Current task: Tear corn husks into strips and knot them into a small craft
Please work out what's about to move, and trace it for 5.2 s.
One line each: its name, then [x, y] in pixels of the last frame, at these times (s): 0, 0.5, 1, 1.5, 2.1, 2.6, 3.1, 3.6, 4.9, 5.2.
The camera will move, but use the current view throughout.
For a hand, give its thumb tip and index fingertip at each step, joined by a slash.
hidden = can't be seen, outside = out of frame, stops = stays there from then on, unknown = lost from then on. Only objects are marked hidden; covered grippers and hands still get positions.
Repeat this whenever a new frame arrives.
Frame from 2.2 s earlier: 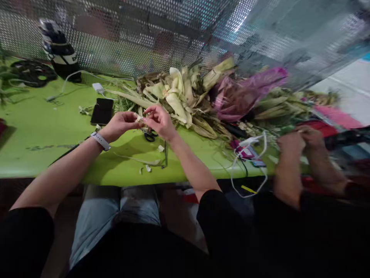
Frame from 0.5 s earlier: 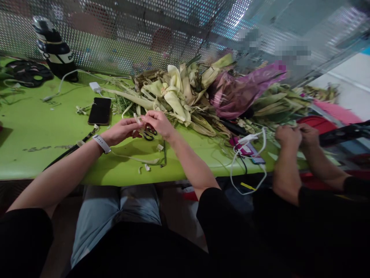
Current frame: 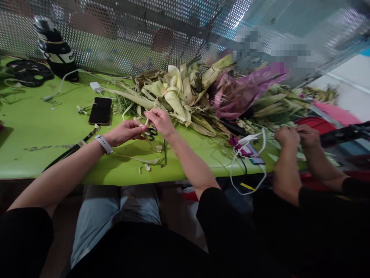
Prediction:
pale knotted corn husk strip: [145, 124] [136, 115] [136, 113] [134, 111] [141, 115] [139, 118] [137, 114] [139, 119] stops
right hand: [142, 109]/[151, 121] [138, 118]/[146, 126] [140, 115]/[145, 126] [137, 121]/[139, 127] [148, 113]/[146, 112] [138, 121]/[140, 124] unknown

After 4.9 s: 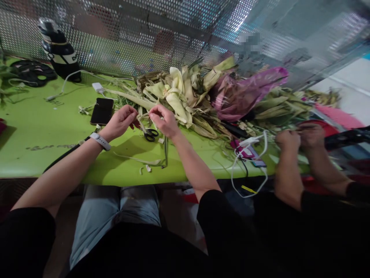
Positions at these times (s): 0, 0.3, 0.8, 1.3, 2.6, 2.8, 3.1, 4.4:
pale knotted corn husk strip: [142, 117] [140, 119] [141, 120] [137, 116] [136, 118] [136, 118] [135, 120] [142, 119]
left hand: [140, 113]/[136, 117] [144, 119]/[137, 120] [141, 120]/[136, 122] [135, 110]/[131, 105] [138, 112]/[138, 116] [140, 112]/[139, 118] [138, 110]/[135, 121] [148, 124]/[145, 121]
right hand: [148, 114]/[149, 115] [141, 121]/[142, 121] [142, 123]/[144, 125] [141, 117]/[142, 115] [136, 125]/[139, 126] [136, 124]/[138, 123] [135, 126]/[138, 128] [144, 115]/[143, 114]

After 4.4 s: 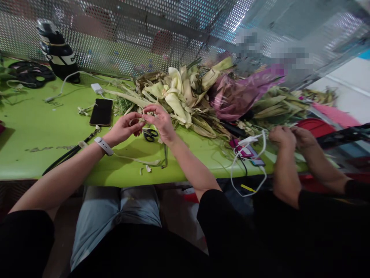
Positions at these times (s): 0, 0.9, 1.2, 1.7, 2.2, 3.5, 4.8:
pale knotted corn husk strip: [142, 120] [138, 123] [139, 123] [147, 127] [136, 116] [138, 117] [143, 123]
left hand: [147, 125]/[144, 122] [150, 135]/[141, 135] [151, 136]/[146, 139] [147, 124]/[149, 129] [141, 115]/[139, 113] [142, 116]/[136, 119] [150, 132]/[142, 136]
right hand: [143, 115]/[143, 114] [138, 127]/[140, 125] [138, 125]/[141, 126] [151, 107]/[152, 108] [132, 125]/[134, 131] [142, 114]/[144, 124] [140, 120]/[137, 120]

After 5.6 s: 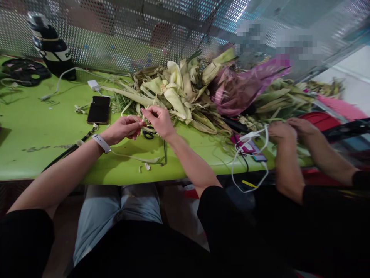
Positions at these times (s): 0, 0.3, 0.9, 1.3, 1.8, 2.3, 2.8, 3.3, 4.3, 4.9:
pale knotted corn husk strip: [143, 120] [141, 120] [132, 113] [132, 113] [131, 115] [135, 121] [134, 122] [139, 112] [136, 116] [138, 117]
left hand: [146, 124]/[142, 126] [144, 122]/[141, 124] [138, 114]/[135, 112] [137, 114]/[133, 113] [134, 108]/[133, 105] [137, 117]/[133, 97] [133, 107]/[130, 101] [146, 122]/[146, 123] [141, 124]/[138, 132] [137, 119]/[131, 127]
right hand: [142, 108]/[148, 119] [145, 105]/[149, 116] [130, 119]/[130, 123] [131, 124]/[134, 129] [129, 127]/[134, 132] [136, 121]/[138, 124] [137, 118]/[138, 120] [140, 110]/[140, 112] unknown

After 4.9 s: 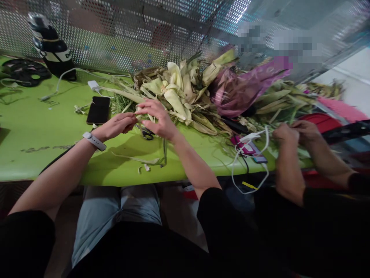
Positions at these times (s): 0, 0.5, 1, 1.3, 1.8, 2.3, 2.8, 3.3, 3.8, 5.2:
left hand: [137, 120]/[131, 127] [138, 123]/[133, 130] [135, 119]/[129, 127] [134, 115]/[133, 122] [131, 107]/[129, 118] [138, 115]/[137, 116] [138, 120]/[138, 120] [138, 122]/[136, 123] [143, 126]/[139, 132] [135, 117]/[132, 113]
right hand: [143, 120]/[140, 112] [140, 127]/[139, 125] [141, 123]/[140, 120] [140, 121]/[139, 119] [139, 120]/[138, 120] [140, 118]/[140, 121] [139, 118]/[139, 121] [138, 119]/[140, 119] [137, 112]/[137, 116] [137, 121]/[137, 119]

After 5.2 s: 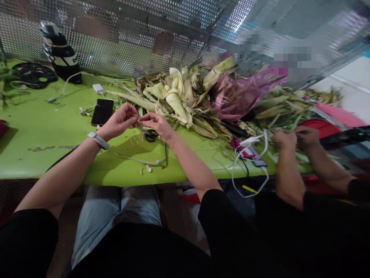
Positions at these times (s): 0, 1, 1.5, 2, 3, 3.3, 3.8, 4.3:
pale knotted corn husk strip: [139, 122] [139, 119] [141, 118] [141, 118] [138, 117] [143, 116] [147, 118] [144, 121]
left hand: [139, 119]/[136, 116] [137, 111]/[138, 120] [142, 122]/[137, 128] [140, 122]/[135, 126] [136, 113]/[132, 122] [144, 121]/[137, 126] [148, 125]/[143, 127] [146, 123]/[142, 125]
right hand: [141, 123]/[141, 121] [141, 120]/[142, 118] [143, 114]/[143, 116] [143, 117]/[144, 119] [138, 119]/[143, 126] [144, 111]/[149, 125] [144, 113]/[151, 125] [146, 111]/[149, 124]

